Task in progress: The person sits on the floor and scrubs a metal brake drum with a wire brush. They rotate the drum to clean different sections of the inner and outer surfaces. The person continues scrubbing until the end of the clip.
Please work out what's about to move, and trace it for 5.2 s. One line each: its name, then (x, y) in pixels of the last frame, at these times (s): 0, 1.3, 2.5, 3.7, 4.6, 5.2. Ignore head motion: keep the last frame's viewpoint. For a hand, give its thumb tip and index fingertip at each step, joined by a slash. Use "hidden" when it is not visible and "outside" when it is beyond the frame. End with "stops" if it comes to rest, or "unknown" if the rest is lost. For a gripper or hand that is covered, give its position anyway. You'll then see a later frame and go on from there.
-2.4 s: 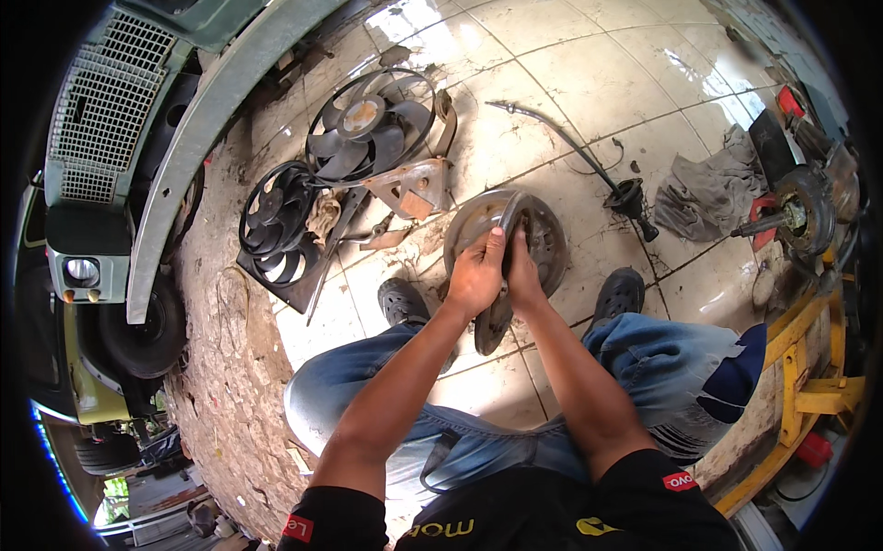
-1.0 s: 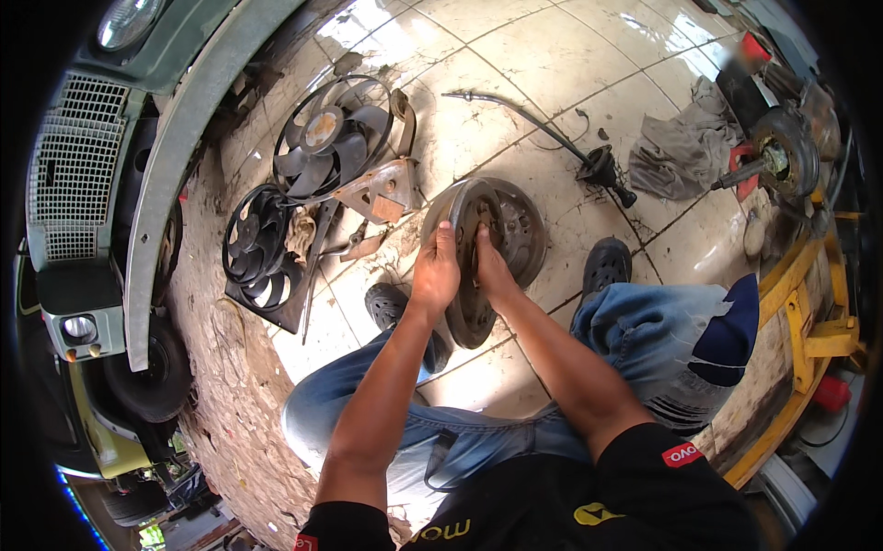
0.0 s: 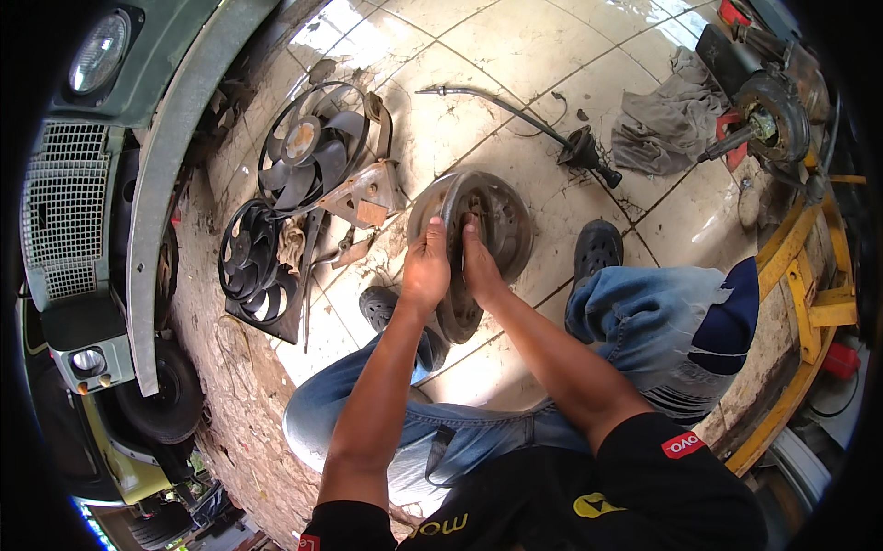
left hand: (437, 215)/(445, 223) (415, 218)/(433, 228) (429, 218)/(437, 227) (434, 216)/(443, 218) (444, 214)/(454, 220) (442, 218)/(452, 219)
right hand: (476, 214)/(458, 220) (446, 228)/(449, 217) (469, 211)/(456, 210) (471, 211)/(451, 221) (482, 212)/(473, 198) (475, 216)/(459, 213)

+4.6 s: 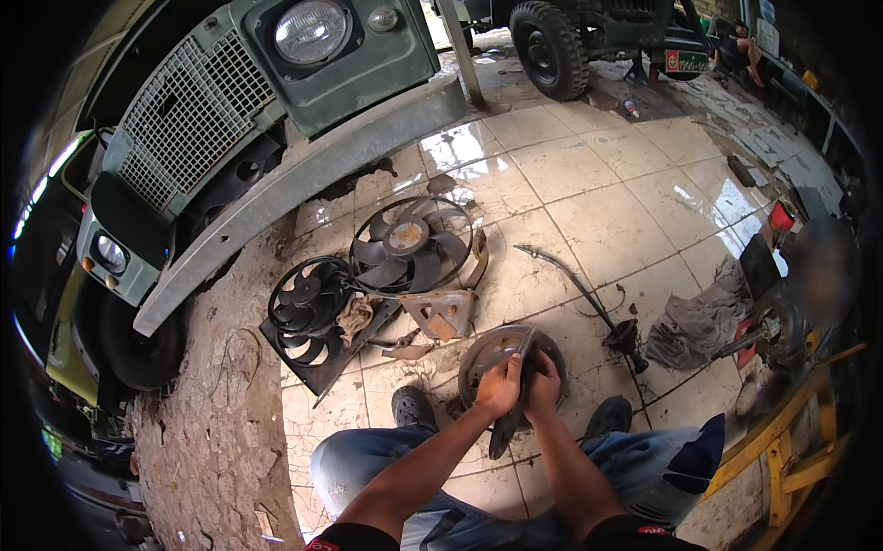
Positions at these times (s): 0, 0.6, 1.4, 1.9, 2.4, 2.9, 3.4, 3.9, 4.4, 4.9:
left hand: (517, 353)/(516, 361) (515, 356)/(515, 360) (513, 353)/(512, 359) (511, 351)/(511, 358) (506, 354)/(505, 357) (496, 356)/(497, 362) (494, 353)/(495, 358) (500, 349)/(498, 356) stops
right hand: (537, 363)/(533, 350) (531, 364)/(517, 357) (532, 359)/(512, 355) (532, 357)/(514, 356) (524, 362)/(517, 352) (519, 361)/(509, 352) (519, 366)/(512, 360) (524, 360)/(516, 351) (521, 366)/(512, 359) (523, 370)/(516, 360)

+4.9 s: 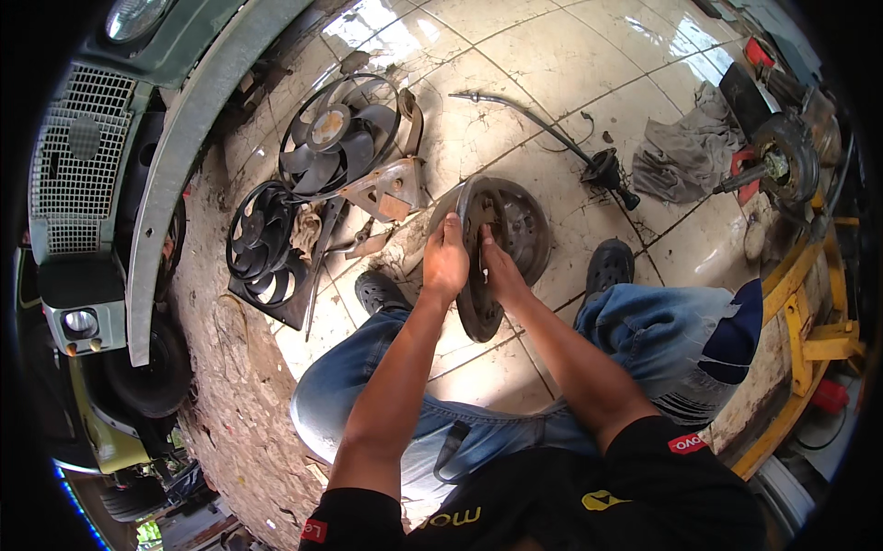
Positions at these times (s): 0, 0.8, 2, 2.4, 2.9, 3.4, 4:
left hand: (449, 212)/(457, 217) (471, 214)/(476, 220) (456, 214)/(465, 219) (460, 210)/(470, 217) (456, 211)/(471, 219) (450, 212)/(467, 223) (461, 219)/(471, 225)
right hand: (487, 233)/(479, 222) (494, 218)/(489, 209) (472, 242)/(465, 205) (476, 240)/(471, 208) (465, 239)/(463, 206) (471, 248)/(469, 219) (491, 230)/(492, 216)

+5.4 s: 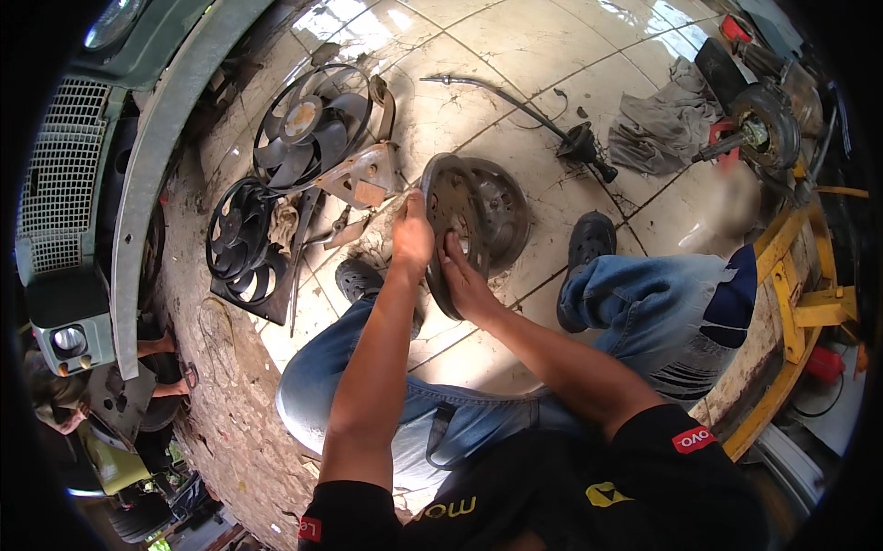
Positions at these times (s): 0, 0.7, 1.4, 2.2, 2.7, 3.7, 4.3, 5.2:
left hand: (413, 187)/(422, 198) (419, 189)/(433, 197) (420, 199)/(440, 206) (422, 202)/(450, 203) (422, 203)/(445, 203) (429, 188)/(444, 204) (417, 188)/(438, 196) (430, 191)/(442, 195)
right hand: (446, 258)/(449, 236) (452, 249)/(448, 250) (460, 244)/(454, 234) (470, 236)/(454, 231) (473, 237)/(454, 230) (471, 239)/(469, 230) (465, 246)/(461, 234) (452, 256)/(454, 235)

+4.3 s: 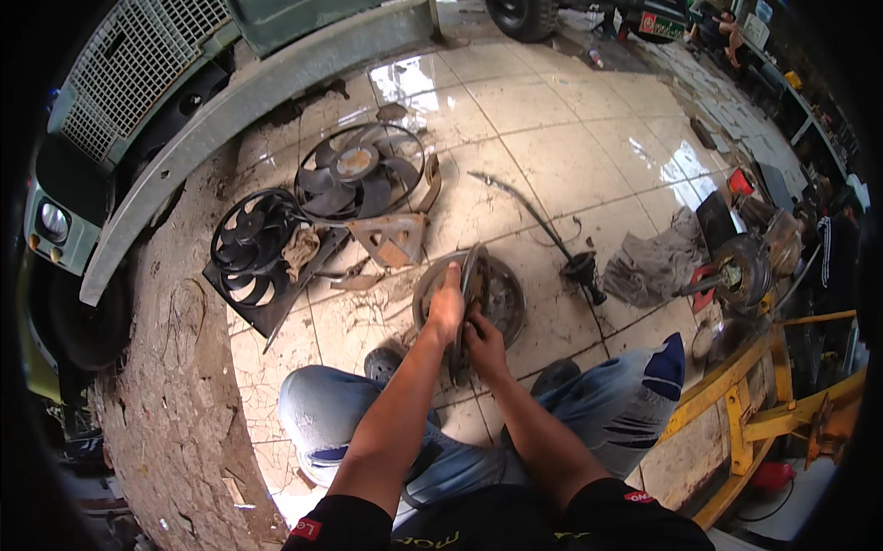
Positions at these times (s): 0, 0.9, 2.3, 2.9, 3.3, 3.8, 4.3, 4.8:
left hand: (449, 264)/(458, 278) (463, 269)/(466, 277) (467, 264)/(471, 272) (479, 262)/(485, 271) (472, 260)/(478, 267) stops
right hand: (470, 325)/(468, 315) (465, 328)/(464, 313) (475, 318)/(466, 317) (481, 328)/(470, 319) (478, 328)/(463, 322) (476, 314)/(460, 313) (477, 312)/(461, 311) (483, 311)/(461, 307)

